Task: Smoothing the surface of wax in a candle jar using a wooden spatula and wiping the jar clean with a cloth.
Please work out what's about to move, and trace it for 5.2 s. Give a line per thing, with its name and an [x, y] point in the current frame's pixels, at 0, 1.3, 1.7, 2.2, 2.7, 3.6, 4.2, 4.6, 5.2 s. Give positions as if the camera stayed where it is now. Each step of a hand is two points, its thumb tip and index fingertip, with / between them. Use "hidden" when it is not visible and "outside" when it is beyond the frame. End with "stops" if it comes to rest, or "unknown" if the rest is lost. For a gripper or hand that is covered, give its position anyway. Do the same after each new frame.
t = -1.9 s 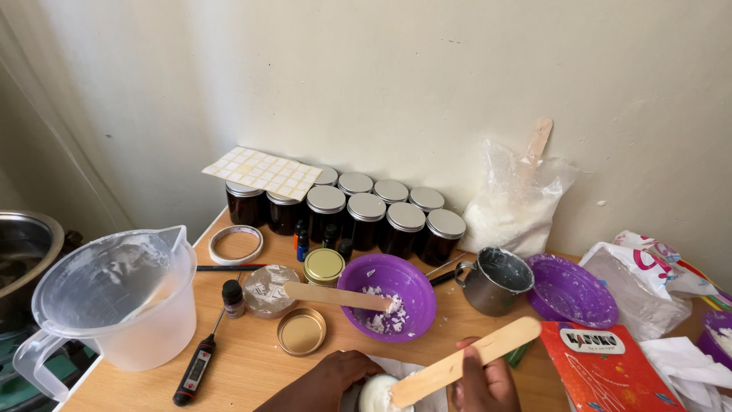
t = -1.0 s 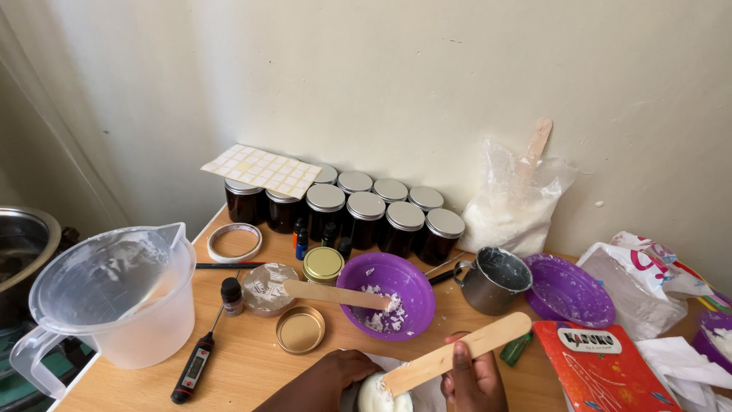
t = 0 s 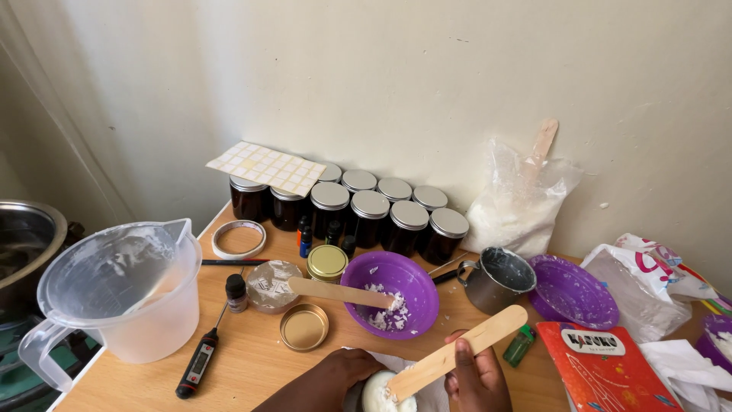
wooden spatula: [457, 354] [469, 353] [454, 358] [465, 352] [485, 351] [459, 367] [486, 358] [478, 350] [446, 358]
right hand: [462, 342]/[445, 345] [468, 346]/[454, 342] [458, 347]/[445, 346] [469, 343]/[453, 340] [478, 345]/[466, 342] [460, 354]/[448, 355] [476, 355]/[460, 353] [473, 347]/[459, 342] [449, 346]/[435, 351]

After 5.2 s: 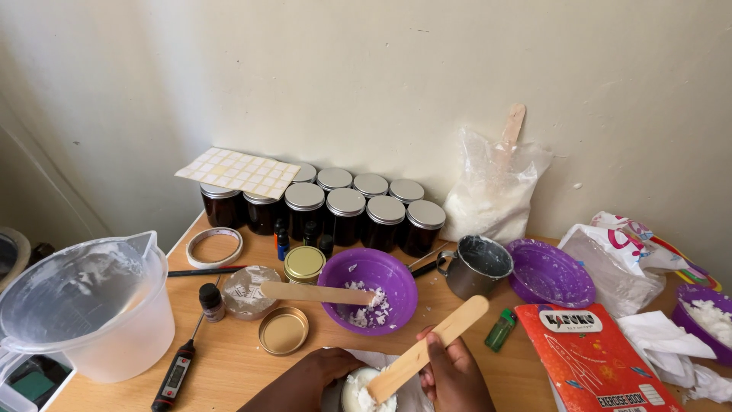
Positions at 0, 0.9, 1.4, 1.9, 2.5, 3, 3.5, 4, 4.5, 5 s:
wooden spatula: [429, 348] [452, 339] [444, 350] [443, 348] [454, 345] [444, 361] [462, 353] [461, 371] [453, 392] [453, 386]
left hand: outside/[382, 368] outside/[382, 369] outside/[377, 379] outside/[372, 366] outside/[372, 372] outside/[371, 369] outside/[371, 359] [375, 402]/[391, 360] [375, 394]/[393, 362] [371, 394]/[385, 350]
right hand: [432, 336]/[418, 342] [449, 332]/[434, 334] [441, 339]/[428, 343] [443, 339]/[429, 338] [447, 340]/[438, 331] [440, 350]/[430, 348] [450, 351]/[442, 338] [441, 370]/[426, 365] [428, 389]/[413, 375] [431, 385]/[417, 375]

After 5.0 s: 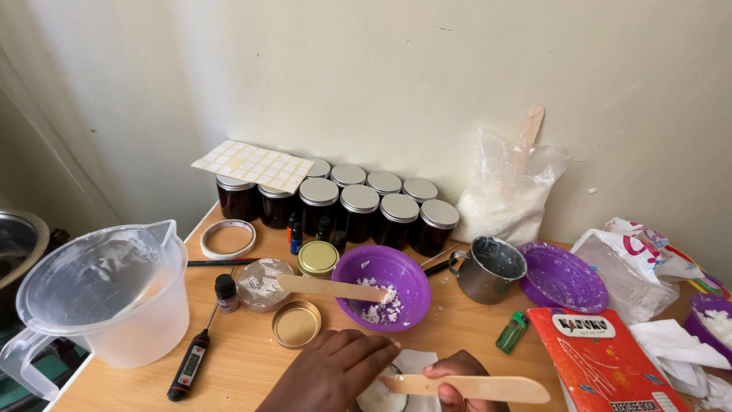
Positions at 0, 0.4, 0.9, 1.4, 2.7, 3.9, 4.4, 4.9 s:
wooden spatula: [465, 387] [473, 358] [477, 347] [457, 347] [463, 349] [465, 341] [462, 356] [469, 344]
left hand: [384, 392]/[398, 348] [382, 404]/[393, 354] outside/[376, 365] [351, 407]/[377, 365] [354, 404]/[375, 375] [355, 410]/[381, 368] [357, 410]/[382, 372] [360, 403]/[378, 360]
right hand: [445, 384]/[429, 374] [458, 359]/[443, 354] [468, 346]/[452, 341] [456, 337]/[443, 338] [460, 340]/[447, 340] [461, 336]/[448, 335] [455, 347]/[447, 345] [462, 337]/[450, 333]

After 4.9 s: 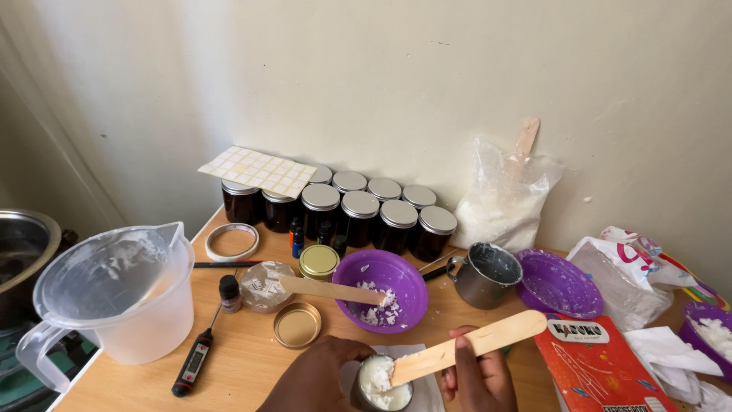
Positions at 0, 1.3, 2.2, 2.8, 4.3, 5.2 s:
wooden spatula: [468, 348] [463, 325] [467, 336] [462, 335] [502, 316] [496, 301]
open candle jar with white wax: [382, 383] [393, 266] [396, 266] [391, 272] [395, 274] [397, 267]
left hand: [361, 403]/[379, 362] [377, 280]/[402, 248] [376, 277]/[403, 241] [376, 294]/[398, 247] [378, 281]/[407, 251] [375, 291]/[400, 238]
right hand: [461, 341]/[449, 337] [461, 325]/[445, 311] [452, 333]/[445, 319] [441, 331]/[442, 312] [488, 308]/[475, 300] [507, 293]/[479, 283]

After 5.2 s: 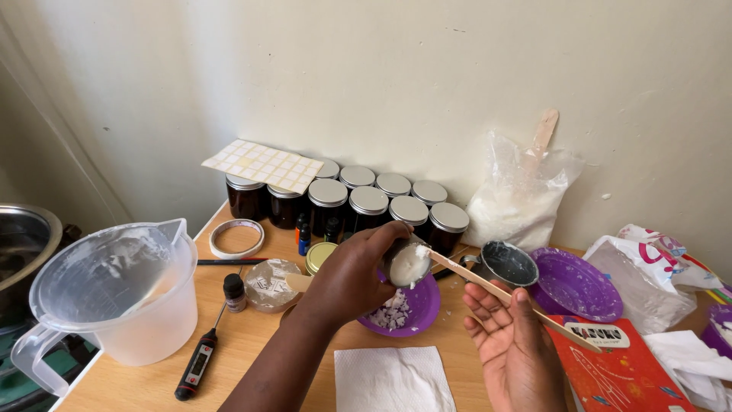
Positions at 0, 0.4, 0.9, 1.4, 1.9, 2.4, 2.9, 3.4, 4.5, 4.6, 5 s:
wooden spatula: [510, 300] [496, 311] [507, 312] [509, 310] [487, 317] [439, 337] [430, 331] [419, 332] [458, 305] stops
wooden spatula: [300, 283] [300, 283] [300, 283] [300, 283] [300, 283] [300, 283] [337, 288] [341, 288] [378, 307] [376, 306] [361, 295]
open candle jar with white wax: [406, 263] [405, 268] [410, 265] [418, 265] [393, 246] [401, 390] stops
left hand: [383, 288]/[409, 233] [381, 280]/[416, 245] [393, 275]/[421, 246] [396, 276]/[429, 258] [409, 288]/[379, 244] [387, 398]/[372, 362] [308, 279]/[338, 291] [302, 281]/[344, 300] [369, 313]/[380, 297] [365, 310]/[379, 297] [347, 299]/[362, 287]
right hand: [522, 292]/[492, 281] [486, 308]/[468, 302] [492, 306]/[476, 297] [493, 304]/[478, 296] [474, 311]/[465, 301] [432, 341]/[423, 320] [431, 342]/[420, 304] [417, 342]/[411, 315] [466, 300]/[453, 299] [466, 301]/[452, 301] [469, 303]/[452, 305]

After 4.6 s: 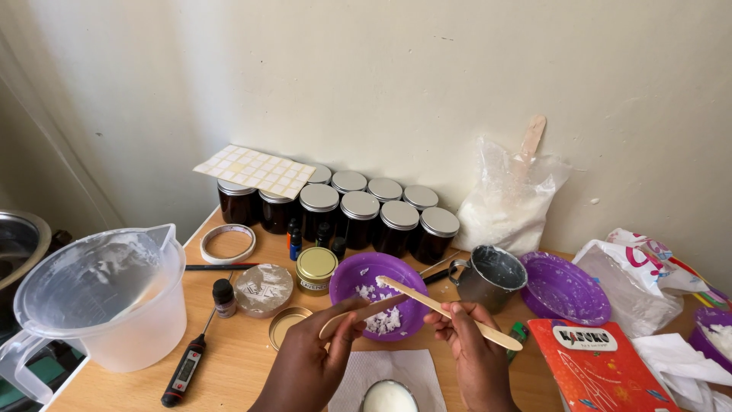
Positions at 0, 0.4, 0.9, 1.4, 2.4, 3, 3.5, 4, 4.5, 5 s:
wooden spatula: [450, 312] [452, 315] [460, 316] [453, 306] [456, 313] [430, 326] [414, 339] [417, 337] [429, 322] [432, 326]
wooden spatula: [365, 314] [350, 302] [351, 304] [338, 296] [335, 296] [320, 289] [317, 287] [325, 290] [326, 288] [320, 285]
left hand: [354, 318]/[369, 305] [336, 307]/[352, 294] [335, 305]/[349, 297] [312, 290]/[339, 298] [313, 292]/[335, 286] [308, 288]/[307, 309] [287, 293]/[295, 311] [288, 299]/[293, 320] [273, 300]/[284, 315] [266, 297]/[273, 310]
right hand: [457, 308]/[443, 307] [459, 310]/[443, 313] [472, 306]/[453, 312] [486, 307]/[453, 299] [480, 313]/[451, 311] [437, 341]/[435, 318] [417, 354]/[410, 332] [419, 354]/[414, 333] [428, 341]/[425, 319] [431, 342]/[429, 321]

